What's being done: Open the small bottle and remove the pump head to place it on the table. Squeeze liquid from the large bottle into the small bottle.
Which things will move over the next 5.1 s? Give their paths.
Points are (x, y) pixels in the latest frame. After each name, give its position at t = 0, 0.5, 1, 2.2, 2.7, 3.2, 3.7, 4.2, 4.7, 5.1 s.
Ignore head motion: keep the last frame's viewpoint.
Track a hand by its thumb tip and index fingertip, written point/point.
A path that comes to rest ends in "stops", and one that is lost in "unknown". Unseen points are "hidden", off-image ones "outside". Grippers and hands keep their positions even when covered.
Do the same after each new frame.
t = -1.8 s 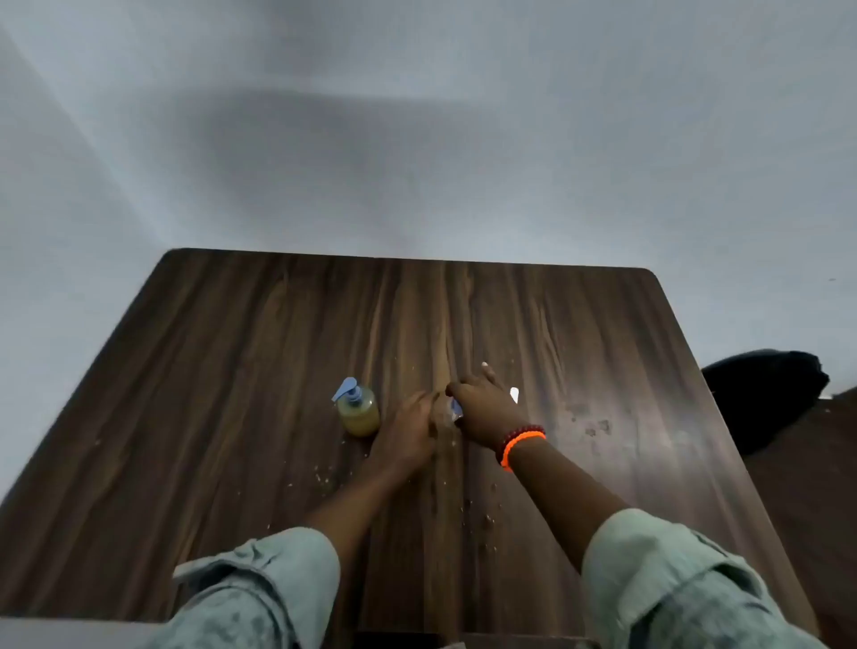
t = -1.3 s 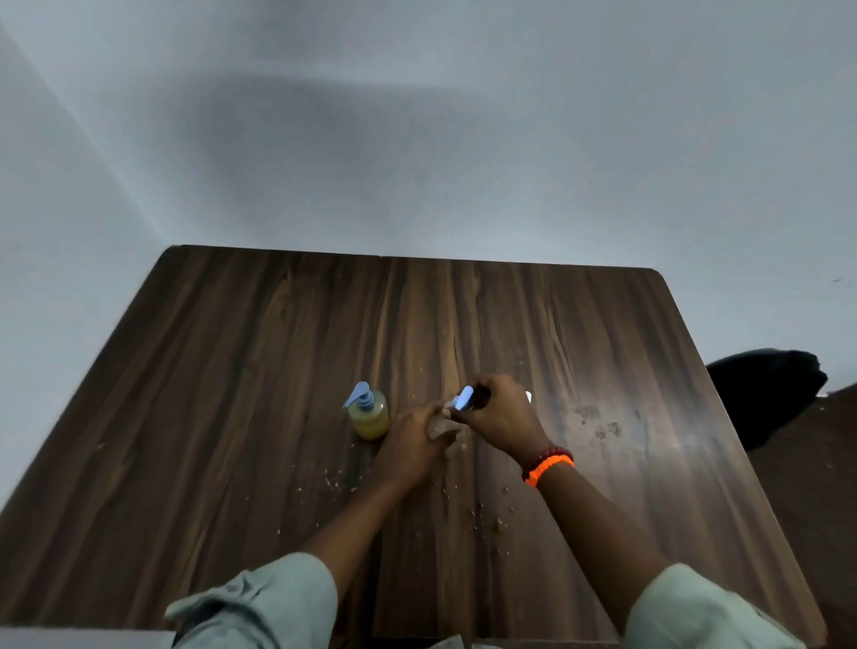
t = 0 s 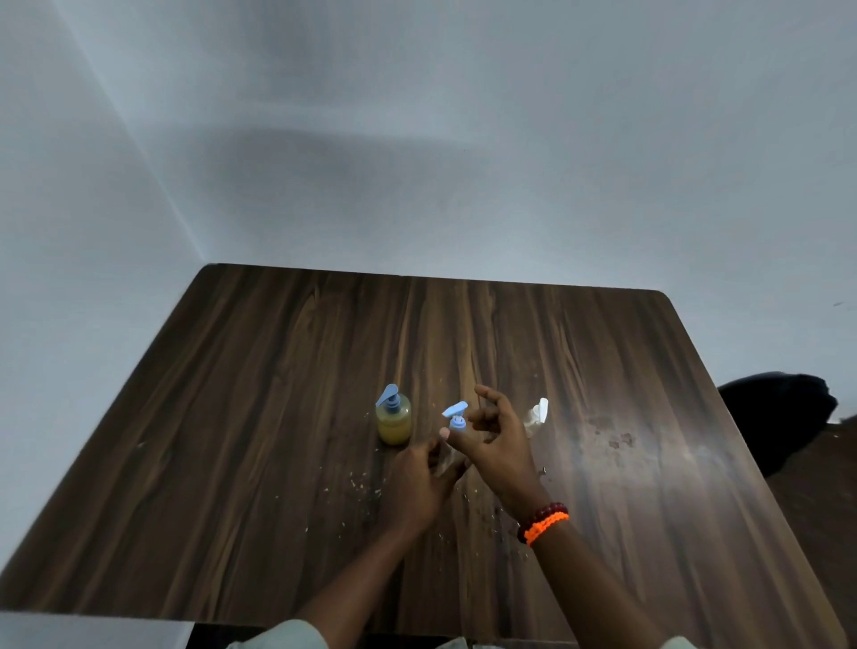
small clear plastic bottle: (449, 456) (453, 463) (449, 462) (399, 490) (366, 484) (396, 471) (412, 519) stops
large pump bottle of yellow liquid: (392, 419) (392, 419) (392, 419) (392, 419) (398, 412) (452, 500) (485, 584) (479, 579) (469, 576) (468, 579)
left hand: (472, 451)/(458, 445) (473, 461)/(463, 451) (470, 457)/(461, 450) (413, 494)/(406, 475) (377, 494)/(371, 474) (414, 481)/(413, 458) (431, 540)/(433, 495) (437, 537)/(438, 489) (433, 536)/(432, 487) (431, 538)/(428, 492)
right hand: (449, 432)/(475, 389) (453, 437)/(477, 393) (454, 429)/(480, 397) (424, 440)/(435, 377) (382, 427)/(394, 398) (418, 482)/(475, 412) (440, 576)/(471, 482) (438, 573)/(460, 488) (429, 568)/(452, 483) (428, 569)/(452, 490)

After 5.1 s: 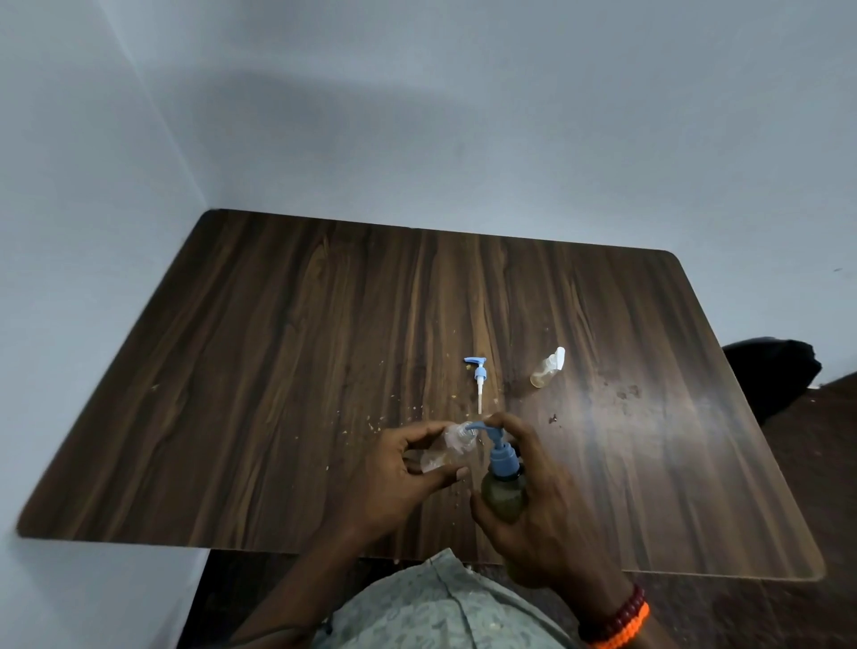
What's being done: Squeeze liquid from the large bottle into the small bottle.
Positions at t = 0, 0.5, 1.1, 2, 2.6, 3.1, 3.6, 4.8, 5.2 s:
small clear plastic bottle: (446, 448) (445, 449) (445, 453) (441, 454) (442, 456) (444, 463) (443, 465) (444, 458) (443, 456)
large pump bottle of yellow liquid: (505, 499) (505, 502) (502, 507) (497, 509) stops
right hand: (466, 491)/(489, 419) (465, 491)/(489, 418) (467, 498)/(489, 426) (458, 500)/(479, 426) (459, 505)/(476, 444) (461, 502)/(485, 443) (460, 508)/(482, 448) (461, 502)/(481, 435) (460, 503)/(479, 434)

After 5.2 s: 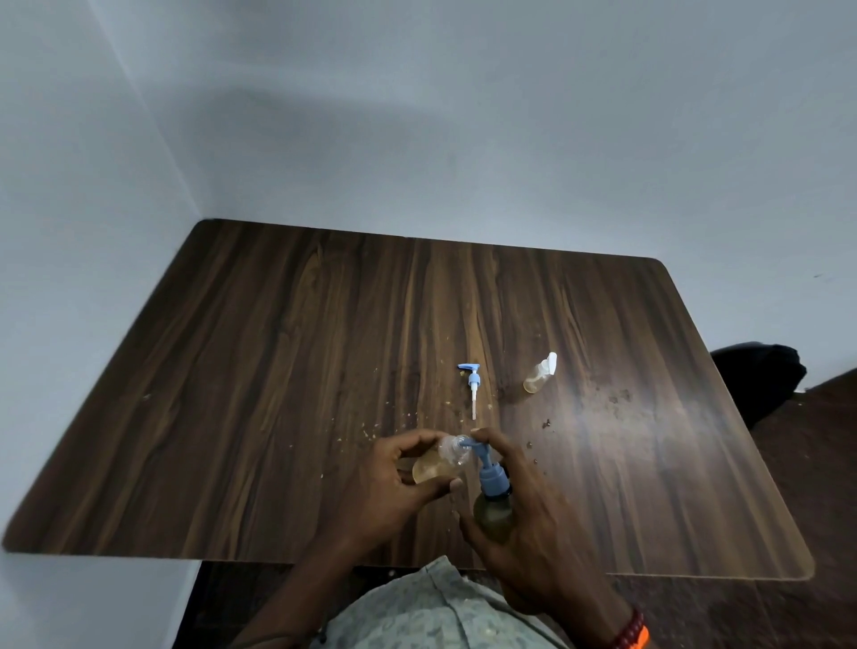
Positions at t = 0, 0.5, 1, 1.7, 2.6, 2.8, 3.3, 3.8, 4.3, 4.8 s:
right hand: (455, 505)/(474, 437) (454, 507)/(469, 440) (455, 502)/(470, 447) (453, 504)/(473, 435) (460, 503)/(479, 444) (460, 503)/(479, 442) (458, 507)/(473, 453) (457, 523)/(479, 452) (462, 510)/(476, 459) (461, 505)/(478, 452)

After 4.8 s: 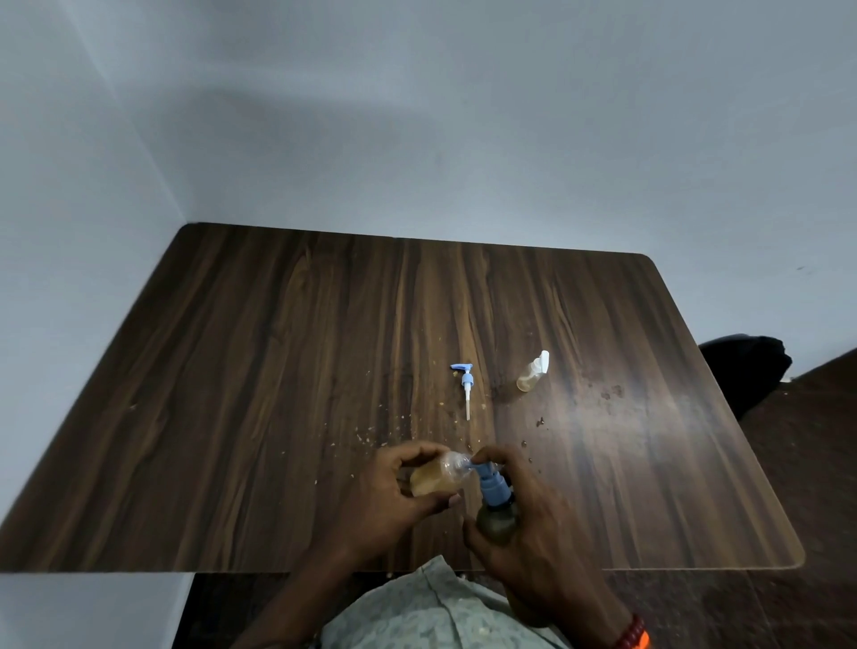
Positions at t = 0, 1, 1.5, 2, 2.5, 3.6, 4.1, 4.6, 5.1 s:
large pump bottle of yellow liquid: (498, 523) (499, 520) (498, 525) (498, 523) (500, 523) (501, 524) (526, 556) (516, 558) (520, 560)
right hand: (458, 509)/(474, 455) (459, 505)/(476, 457) (461, 510)/(476, 458) (459, 511)/(475, 468) (459, 509)/(476, 466) (454, 515)/(476, 451) (520, 459)/(478, 494) (508, 459)/(479, 484) (501, 468)/(484, 491)

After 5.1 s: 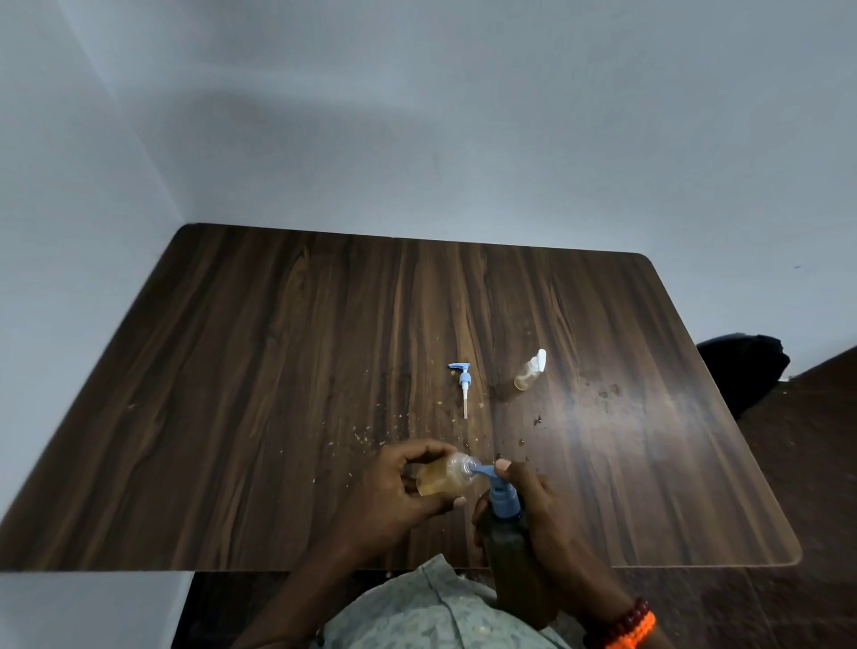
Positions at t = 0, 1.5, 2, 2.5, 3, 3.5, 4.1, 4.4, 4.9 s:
right hand: (496, 465)/(480, 489) (496, 470)/(482, 495) (491, 464)/(480, 500) (493, 462)/(476, 504) (492, 467)/(480, 506) (496, 458)/(477, 501) (483, 463)/(471, 500) (497, 460)/(479, 512) (492, 460)/(476, 501)

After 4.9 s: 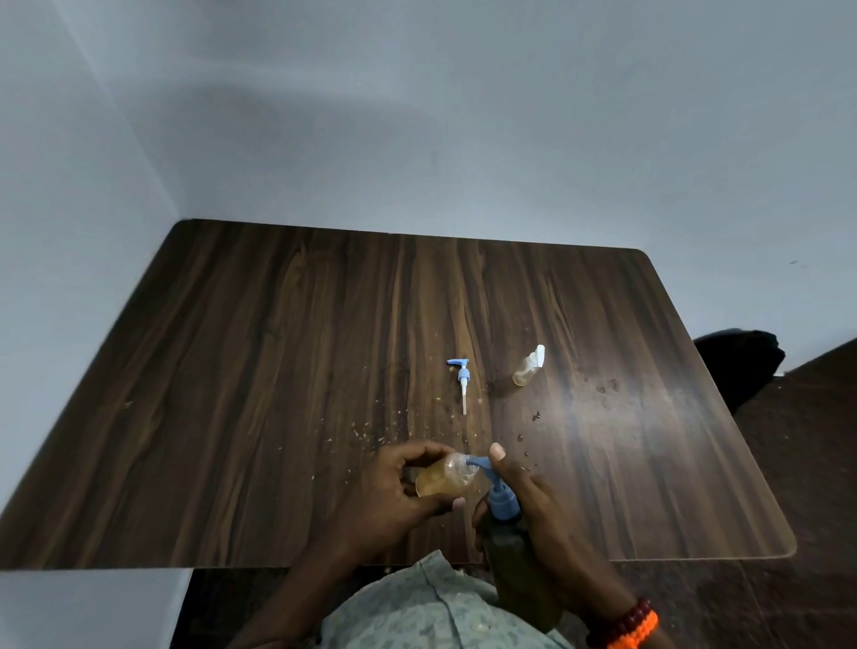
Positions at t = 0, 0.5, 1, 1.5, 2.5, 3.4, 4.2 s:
right hand: (492, 454)/(476, 496) (486, 459)/(479, 498) (505, 477)/(482, 506) (494, 468)/(480, 508) (508, 484)/(489, 507) (499, 471)/(485, 507) (499, 476)/(488, 501)

